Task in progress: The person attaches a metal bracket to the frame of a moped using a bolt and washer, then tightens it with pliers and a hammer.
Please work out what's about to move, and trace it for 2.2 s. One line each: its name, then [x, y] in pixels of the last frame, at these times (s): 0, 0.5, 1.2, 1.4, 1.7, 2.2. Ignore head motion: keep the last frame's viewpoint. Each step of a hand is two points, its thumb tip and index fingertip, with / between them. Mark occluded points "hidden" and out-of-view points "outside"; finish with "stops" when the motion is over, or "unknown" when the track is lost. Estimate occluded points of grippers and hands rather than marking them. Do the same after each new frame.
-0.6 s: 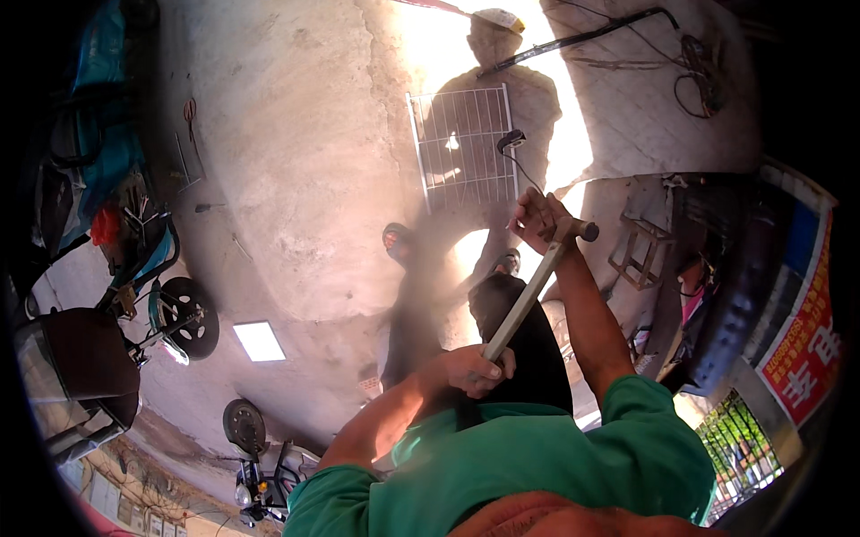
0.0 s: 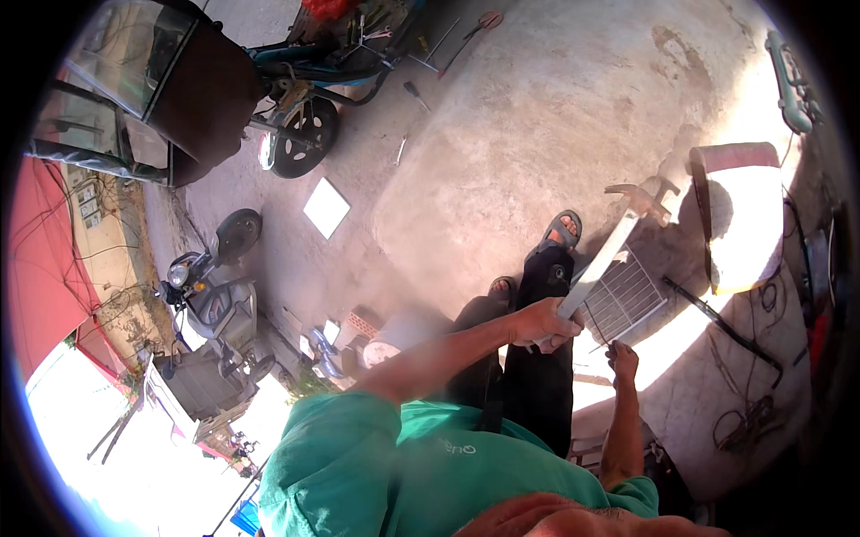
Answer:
claw hammer with pale handle: [609, 250] [481, 180] [371, 82] [361, 77] [353, 84] [340, 95]
thin bent metal rod with dark end: [606, 345] [666, 333] hidden hidden hidden hidden
left hand: [574, 331]/[575, 328] [504, 237]/[504, 241] [353, 138]/[363, 129] [304, 116]/[307, 107] [289, 107]/[297, 92] [279, 100]/[285, 85]
right hand: [616, 342]/[612, 343] [643, 336]/[645, 342] [361, 93]/[362, 95] [357, 97]/[357, 96] [357, 104]/[353, 103] [345, 117]/[341, 113]

